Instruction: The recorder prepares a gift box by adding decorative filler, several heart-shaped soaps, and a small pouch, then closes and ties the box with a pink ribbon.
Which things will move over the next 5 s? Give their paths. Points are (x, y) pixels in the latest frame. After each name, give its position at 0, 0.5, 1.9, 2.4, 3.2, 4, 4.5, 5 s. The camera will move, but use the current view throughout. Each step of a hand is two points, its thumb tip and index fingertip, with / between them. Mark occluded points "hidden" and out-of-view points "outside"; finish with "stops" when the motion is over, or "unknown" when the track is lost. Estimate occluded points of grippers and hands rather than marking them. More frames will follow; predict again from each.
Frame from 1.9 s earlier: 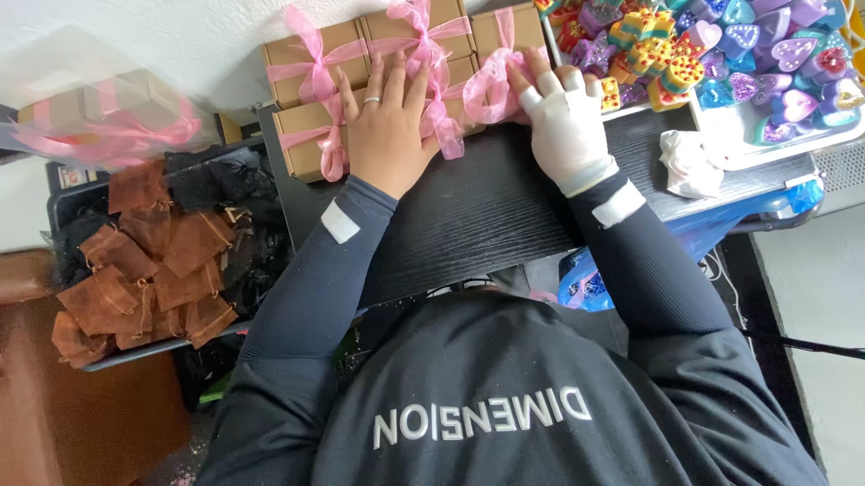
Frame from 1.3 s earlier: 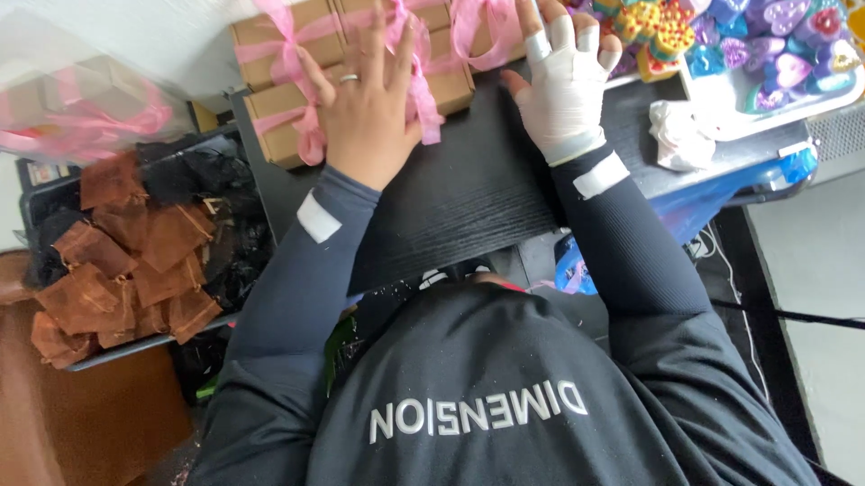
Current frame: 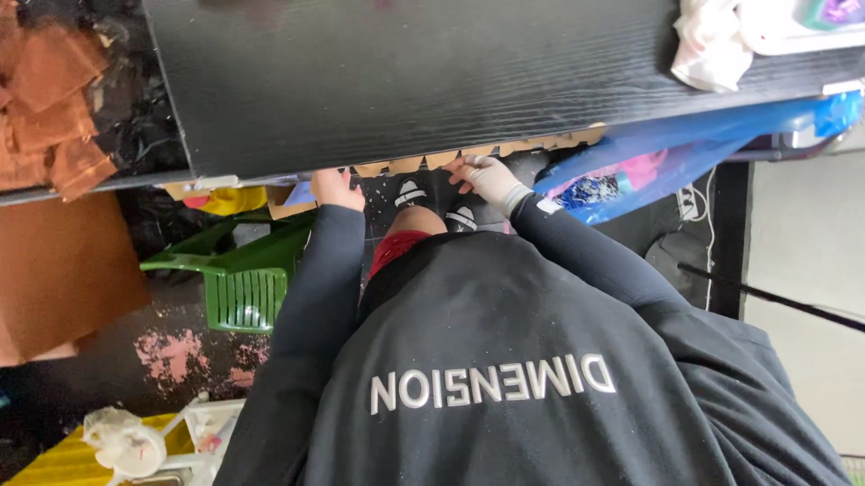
open cardboard box: hidden hidden (516, 205) (538, 168) outside stops
loose pink ribbon: (641, 173) (641, 173) (641, 173) (641, 173) (641, 173) (624, 163) (605, 140) (581, 157)
blue plastic bag: (649, 165) (649, 165) (649, 165) (649, 165) (649, 165) (750, 157) (741, 146) (809, 121)
left hand: (322, 152)/(326, 156) (313, 154)/(319, 152) (445, 176)/(463, 188) (481, 227)/(506, 184) (425, 88)/(402, 29) (536, 179)/(550, 168) (528, 203)/(548, 166) (534, 189)/(545, 167)
right hand: (458, 169)/(448, 168) (469, 165)/(456, 166) (571, 191)/(574, 188) (623, 148)/(651, 131) (526, 235)/(541, 206) (559, 207)/(552, 202) (731, 123)/(753, 115) (610, 153)/(620, 139)

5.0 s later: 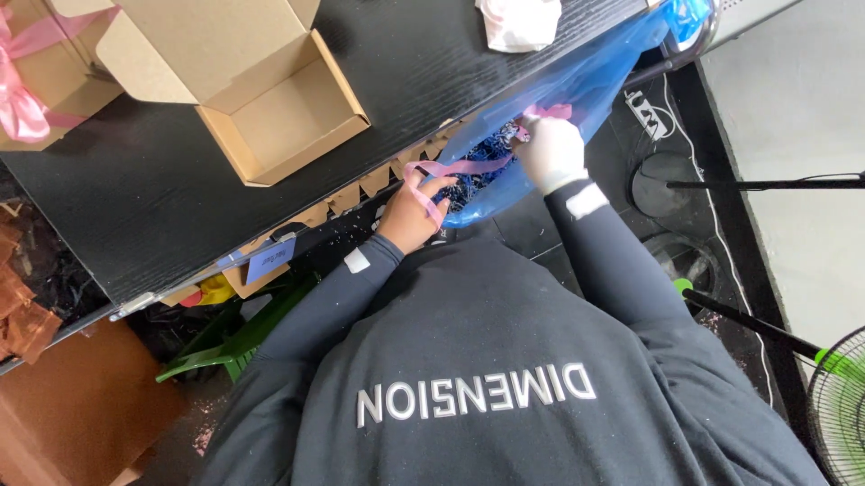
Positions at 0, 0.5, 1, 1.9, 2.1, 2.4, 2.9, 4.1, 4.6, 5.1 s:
loose pink ribbon: (466, 166) (475, 152) (536, 126) (538, 118) stops
clump of blue shredded paper filler: hidden hidden hidden (476, 166) (473, 166) (463, 171) (455, 172) (455, 164) (475, 153) (457, 166)
left hand: (448, 204)/(452, 179) (440, 197)/(433, 196) (435, 206)/(446, 181) (437, 207)/(450, 170) (437, 201)/(442, 164) (463, 205)/(442, 151) (450, 194)/(433, 171) (447, 181)/(427, 168) (434, 187)/(428, 178) (430, 187)/(427, 183)
right hand: (513, 140)/(518, 123) (428, 190)/(430, 173) (580, 97)/(578, 100) (485, 189)/(480, 176) (501, 159)/(498, 139) (480, 177)/(475, 162) (461, 189)/(465, 165) (442, 193)/(449, 155) (506, 132)/(498, 122) (460, 201)/(453, 152)

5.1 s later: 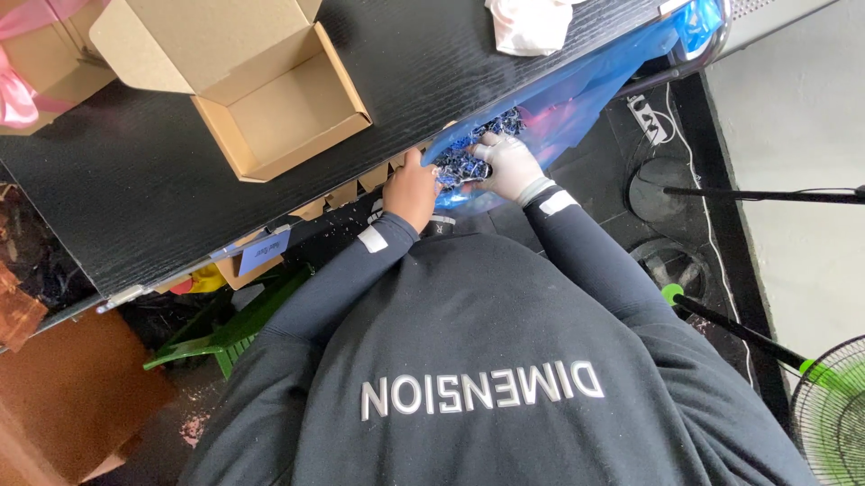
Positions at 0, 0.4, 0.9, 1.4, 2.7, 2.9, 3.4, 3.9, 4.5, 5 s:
clump of blue shredded paper filler: (462, 162) (472, 154) (483, 149) (461, 171) (431, 219) (378, 244) (306, 177) (312, 128) (295, 133) (272, 103)
left hand: (434, 181)/(431, 177) (444, 188)/(433, 183) (444, 188)/(434, 185) (441, 195)/(436, 175) (391, 186)/(444, 181) (300, 169)/(402, 157) (205, 170)/(293, 97) (275, 118)/(326, 95) (235, 81)/(300, 16) (188, 99)/(263, 90)
right hand: (464, 197)/(460, 148) (503, 123)/(499, 119) (529, 108)/(517, 107) (460, 185)/(450, 170) (423, 247)/(419, 207) (366, 256)/(360, 231) (328, 186)/(303, 160) (292, 219)/(275, 153) (302, 161)/(289, 146) (327, 230)/(264, 146)

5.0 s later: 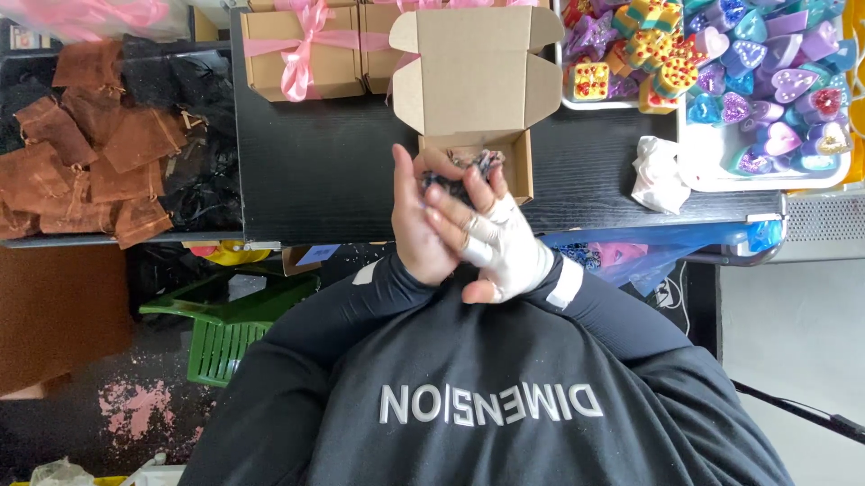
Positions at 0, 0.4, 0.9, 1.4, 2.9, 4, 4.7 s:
open cardboard box: (474, 124) (474, 124) (474, 124) (474, 124) (479, 143) (486, 149) (492, 151)
clump of blue shredded paper filler: (457, 178) (456, 186) (456, 222) (469, 178) (488, 182) (485, 191) (490, 191)
left hand: (396, 150)/(455, 167) (453, 178)/(485, 159) (456, 156)/(525, 133) (421, 160)/(498, 136) (482, 255)/(478, 203) (459, 261)/(445, 212) (466, 252)/(469, 206)
right hand: (449, 283)/(435, 204) (458, 189)/(450, 137) (450, 233)/(443, 190) (452, 246)/(456, 228) (490, 254)/(499, 197) (511, 256)/(525, 200) (518, 256)/(522, 195)

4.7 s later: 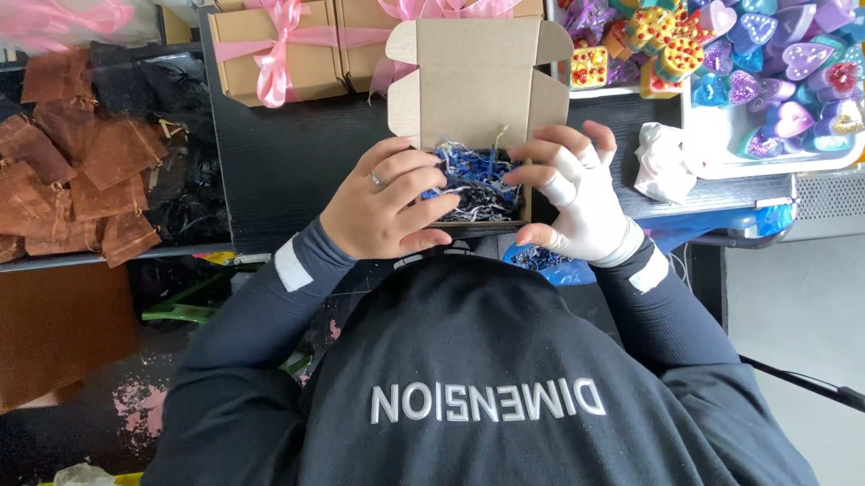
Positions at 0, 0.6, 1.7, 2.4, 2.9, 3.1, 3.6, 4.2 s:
open cardboard box: (476, 140) (476, 139) (480, 145) (465, 111) (465, 102) stops
clump of blue shredded paper filler: (476, 184) (462, 186) (468, 189) (473, 148) stops
crumpled white tissue: (664, 163) (664, 163) (664, 163) (667, 168) (681, 186) (723, 193) (720, 199) (715, 209)
blue heart-shaped soap: (711, 89) (711, 89) (711, 89) (711, 89) (711, 89) (711, 89) (699, 115) (576, 201)
left hand: (454, 247)/(456, 199) (462, 232)/(459, 204) (463, 222)/(448, 204) (461, 211)/(453, 160) (533, 269)/(543, 254) (531, 262)/(536, 248) (534, 253)/(537, 243) (539, 233)/(550, 183)
right hand: (508, 249)/(510, 184) (440, 256)/(457, 176) (469, 228)/(491, 180) (617, 189)/(627, 170) (612, 191)/(617, 174) (696, 153)/(703, 147) (695, 127)/(689, 99) (574, 226)/(574, 201)

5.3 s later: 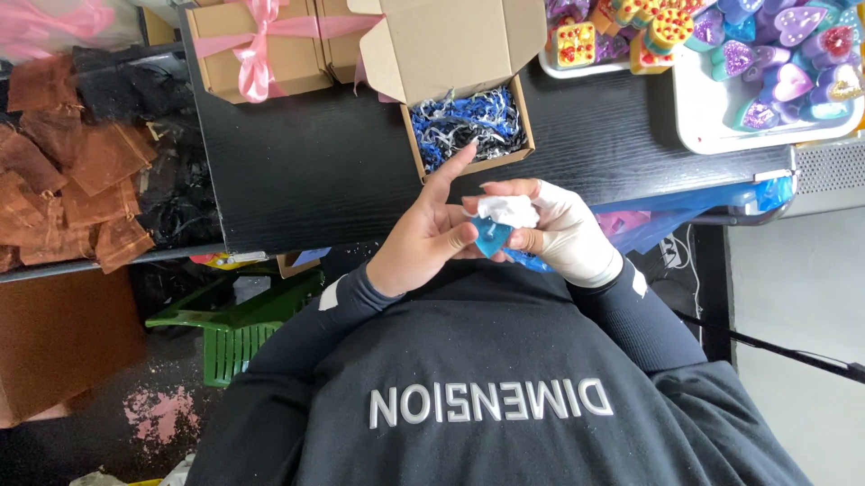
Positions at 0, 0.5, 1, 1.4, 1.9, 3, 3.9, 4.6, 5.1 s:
crumpled white tissue: (508, 211) (501, 197) (536, 225) (535, 223) (519, 211) hidden (537, 215) (506, 191) (520, 205)
blue heart-shaped soap: (489, 236) (483, 211) (504, 210) (475, 200) (515, 229) (382, 175) (385, 163) stops
gold and lilac heart-shaped soap: (841, 84) (841, 84) (841, 84) (841, 84) (841, 84) (837, 99) (506, 199) (485, 218) (486, 215)
left hand: (470, 230)/(467, 148) (477, 226)/(473, 157) (498, 236)/(500, 179) (471, 224)/(472, 171) (509, 247)/(525, 203) (391, 191)/(378, 154) (484, 209)/(497, 174) (466, 211)/(460, 165) (463, 215)/(460, 157)
right hand: (511, 238)/(491, 192) (494, 235)/(506, 182) (548, 215)/(528, 205) (527, 226)/(515, 211) (543, 226)/(493, 194) (797, 107)/outside (482, 228)/(522, 186) (513, 205)/(494, 182) (504, 212)/(509, 176)

